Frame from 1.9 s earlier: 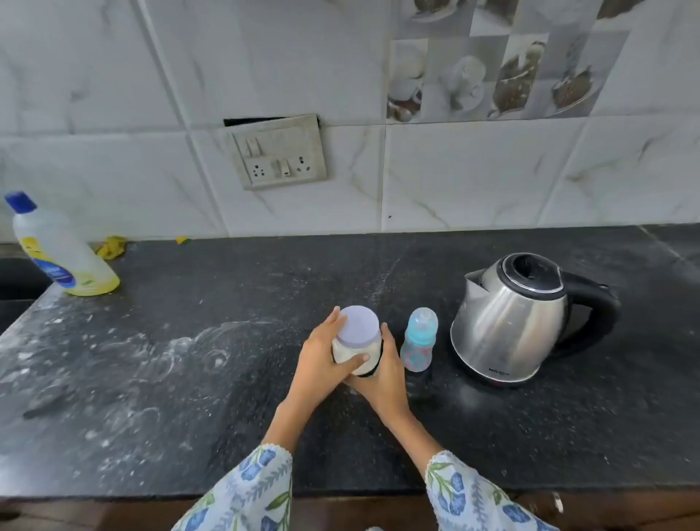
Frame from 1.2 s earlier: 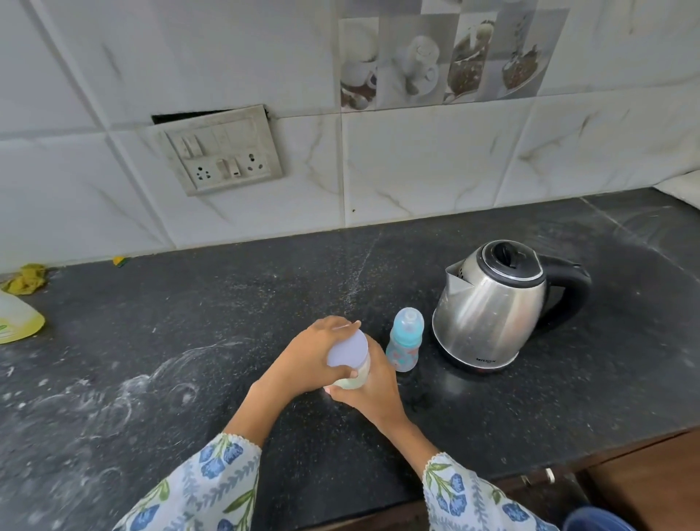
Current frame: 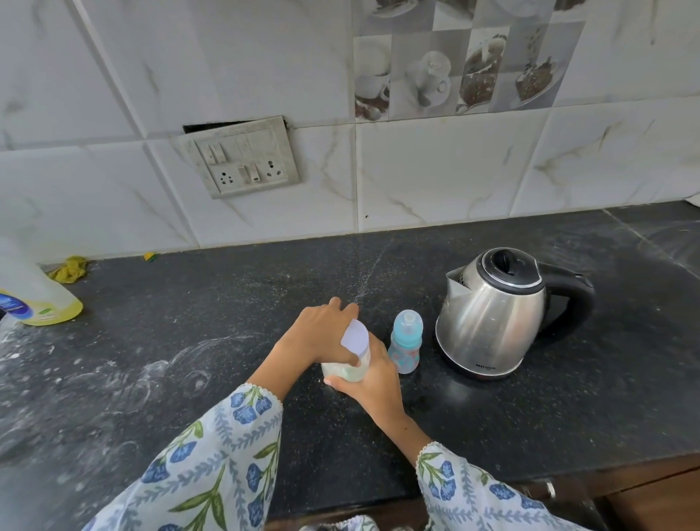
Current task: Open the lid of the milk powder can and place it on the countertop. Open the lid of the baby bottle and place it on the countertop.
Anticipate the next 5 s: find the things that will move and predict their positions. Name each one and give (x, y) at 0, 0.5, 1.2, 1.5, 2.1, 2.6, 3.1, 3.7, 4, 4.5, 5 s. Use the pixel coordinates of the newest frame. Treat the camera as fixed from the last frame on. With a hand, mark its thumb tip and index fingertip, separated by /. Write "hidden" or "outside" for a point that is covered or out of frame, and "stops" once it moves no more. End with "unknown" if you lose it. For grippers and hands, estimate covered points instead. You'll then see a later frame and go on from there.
round lavender jar lid: (351, 338) (340, 319) (374, 440) (396, 434) stops
clear baby bottle: (405, 355) (405, 355) (405, 355) (405, 355) (414, 370) (424, 394) (428, 378) (451, 381) (448, 376) (444, 380) (438, 384)
blue baby bottle cap with clear dome: (407, 327) (407, 327) (407, 327) (407, 327) (413, 328) (424, 338) (420, 331) (444, 313) (441, 312) (430, 316) (422, 323)
left hand: (359, 357)/(349, 314) (365, 324)/(331, 298) (389, 469)/(360, 419) (403, 398)/(392, 371) (417, 347)/(400, 307) (434, 359)/(427, 313) (439, 346)/(422, 305) (449, 329)/(453, 319) (443, 326)/(449, 321) (434, 330)/(441, 323) (433, 338)/(431, 326)
right hand: (324, 379)/(359, 333) (321, 379)/(358, 333) (437, 405)/(435, 394) (415, 377)/(430, 352) (405, 366)/(405, 337) (424, 383)/(412, 357) (413, 371)/(416, 342) (458, 357)/(411, 358) (458, 357)/(415, 353) (449, 361)/(412, 355) (433, 369)/(410, 356)

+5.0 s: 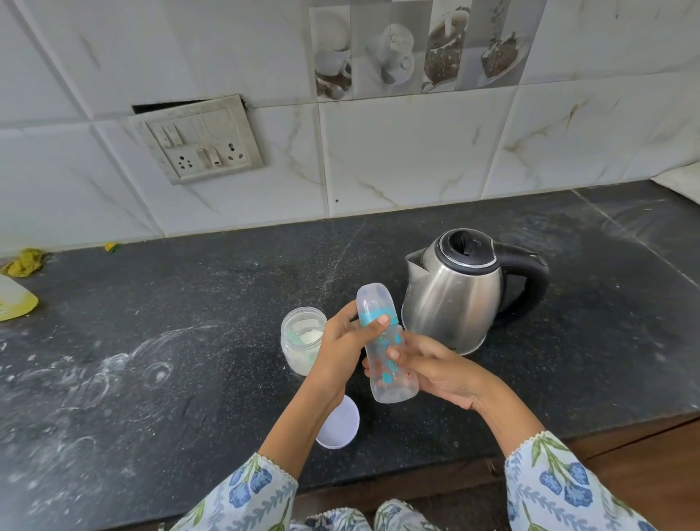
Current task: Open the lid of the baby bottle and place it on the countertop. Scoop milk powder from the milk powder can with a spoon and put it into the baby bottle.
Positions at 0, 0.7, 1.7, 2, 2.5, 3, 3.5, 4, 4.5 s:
clear milk powder jar: (302, 340) (302, 340) (302, 340) (302, 340) (302, 340) (302, 340) (302, 340) (307, 340) (317, 352)
clear baby bottle: (390, 367) (405, 353) (409, 365) (405, 354) (390, 348) (379, 351) stops
blue baby bottle cap with clear dome: (375, 307) (379, 317) (393, 310) (379, 293) (364, 347) (409, 409) stops
left hand: (386, 320)/(387, 309) (415, 327)/(367, 286) (401, 330)/(383, 282) (391, 308)/(362, 269) (378, 367)/(361, 325) (414, 430)/(416, 397) (341, 380)/(293, 347) (333, 357)/(299, 320) (353, 376)/(321, 318)
right hand: (383, 351)/(366, 340) (376, 357)/(409, 330) (381, 361)/(398, 332) (369, 369)/(409, 342) (367, 371)/(397, 334) (456, 393)/(456, 387) (391, 353)/(390, 348) (345, 332)/(339, 324) (317, 345)/(320, 346)

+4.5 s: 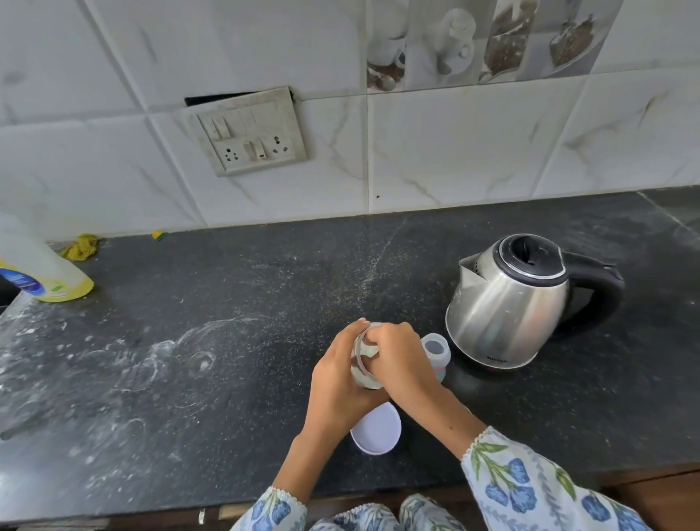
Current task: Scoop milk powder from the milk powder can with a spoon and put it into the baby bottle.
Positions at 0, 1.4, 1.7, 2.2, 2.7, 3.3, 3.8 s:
small mint-green scoop: hidden hidden hidden (382, 356) (384, 347) (384, 332) (380, 354)
left hand: (402, 385)/(369, 322) (396, 395)/(369, 329) (398, 393)/(369, 330) (385, 389)/(343, 327) (391, 384)/(351, 328) (389, 376)/(353, 325) (392, 384)/(366, 318)
right hand: (362, 348)/(365, 349) (384, 364)/(380, 366) (370, 370)/(363, 364) (400, 351)/(397, 342) (405, 346)/(401, 334) (411, 332)/(410, 325) (385, 345)/(379, 338)

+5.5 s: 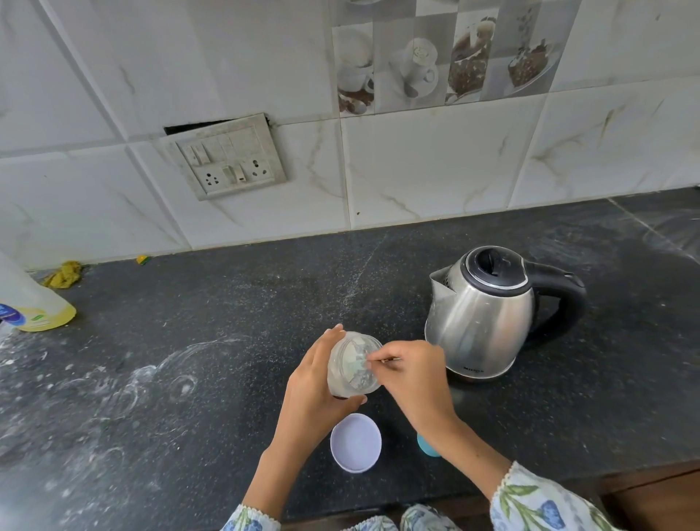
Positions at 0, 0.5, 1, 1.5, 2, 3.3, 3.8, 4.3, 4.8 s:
clear baby bottle: (395, 379) (395, 379) (395, 379) (395, 379) (395, 379) (421, 373) (417, 374) (413, 378) (409, 385)
small mint-green scoop: (364, 363) (354, 368) (369, 354) (369, 355) (416, 344) (440, 364) (437, 353) (437, 351) (360, 346)
left hand: (370, 399)/(347, 332) (369, 401)/(334, 334) (369, 394)/(333, 338) (365, 387)/(328, 340) (367, 377)/(318, 337) (431, 390)/(418, 352) (429, 392)/(414, 357) (429, 397)/(400, 361) (368, 414)/(367, 411)
right hand: (368, 361)/(365, 354) (361, 365)/(359, 358) (395, 366)/(393, 357) (395, 365)/(394, 355) (446, 356)/(445, 349) (453, 369)/(450, 357) (457, 355)/(457, 344) (464, 358)/(467, 353) (377, 344)/(381, 342)

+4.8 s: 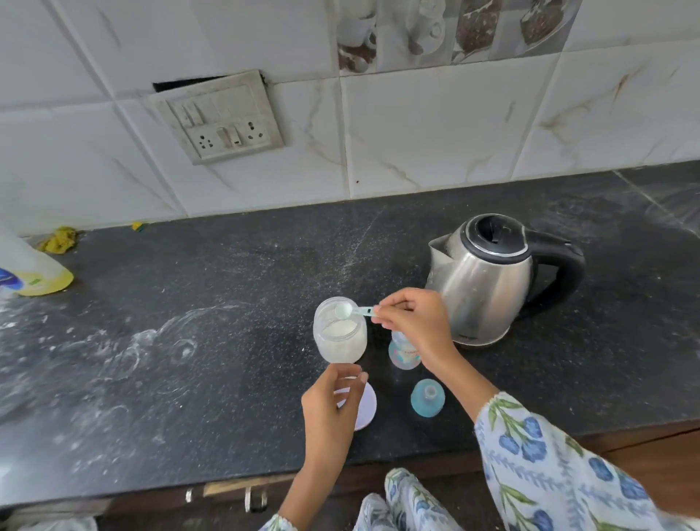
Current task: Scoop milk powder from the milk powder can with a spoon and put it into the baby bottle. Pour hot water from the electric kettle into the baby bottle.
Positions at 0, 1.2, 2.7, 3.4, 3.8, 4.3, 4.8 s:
clear baby bottle: (404, 349) (411, 343) (434, 312) (437, 317) (436, 317) (438, 319) (439, 322)
steel electric kettle with black handle: (486, 279) (486, 279) (567, 282) (575, 289) (578, 289) stops
left hand: (363, 376)/(362, 373) (421, 353)/(392, 329) (444, 334)/(429, 298) (446, 338)/(433, 301) (445, 338)/(432, 302) (447, 343)/(437, 305) (449, 346)/(437, 306)
right hand: (374, 309)/(377, 308) (556, 277)/(574, 251) (563, 264)/(544, 224) (567, 268)/(543, 230) stops

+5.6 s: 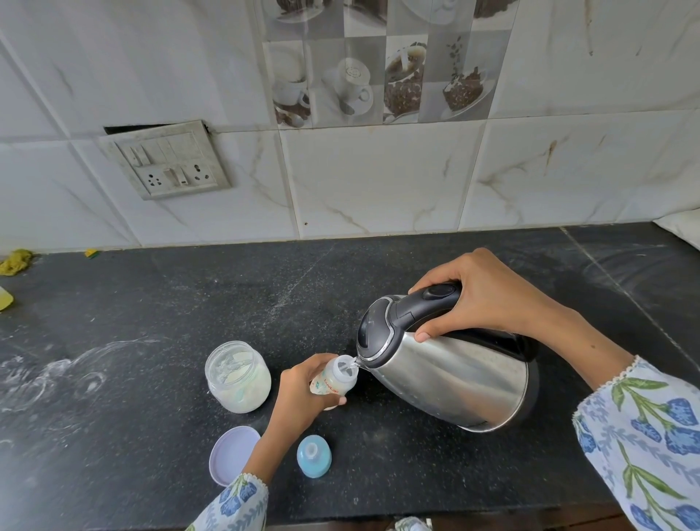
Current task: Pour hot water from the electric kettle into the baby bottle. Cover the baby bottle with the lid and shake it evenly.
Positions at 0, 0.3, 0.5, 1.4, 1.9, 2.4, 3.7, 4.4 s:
clear baby bottle: (334, 378) (334, 378) (334, 378) (335, 367) (310, 365) (288, 386) (292, 454) (287, 456)
blue baby bottle cap with clear dome: (314, 455) (314, 455) (314, 455) (314, 455) (314, 455) (314, 455) (298, 430) (289, 435)
steel electric kettle with black handle: (444, 362) (445, 363) (445, 364) (426, 350) (412, 342) (404, 346) (386, 352) (386, 352)
left hand: (345, 401)/(337, 359) (345, 403)/(338, 360) (346, 404)/(339, 361) (348, 385)/(329, 350) (320, 382)/(302, 350) (298, 407)/(277, 370) (310, 465)/(294, 425) (309, 464)/(297, 429)
right hand: (415, 341)/(405, 300) (415, 341)/(405, 300) (416, 340)/(406, 299) (443, 325)/(444, 283) (441, 328)/(456, 295) (434, 341)/(449, 320) (290, 445)/(294, 398) (289, 455)/(273, 411)

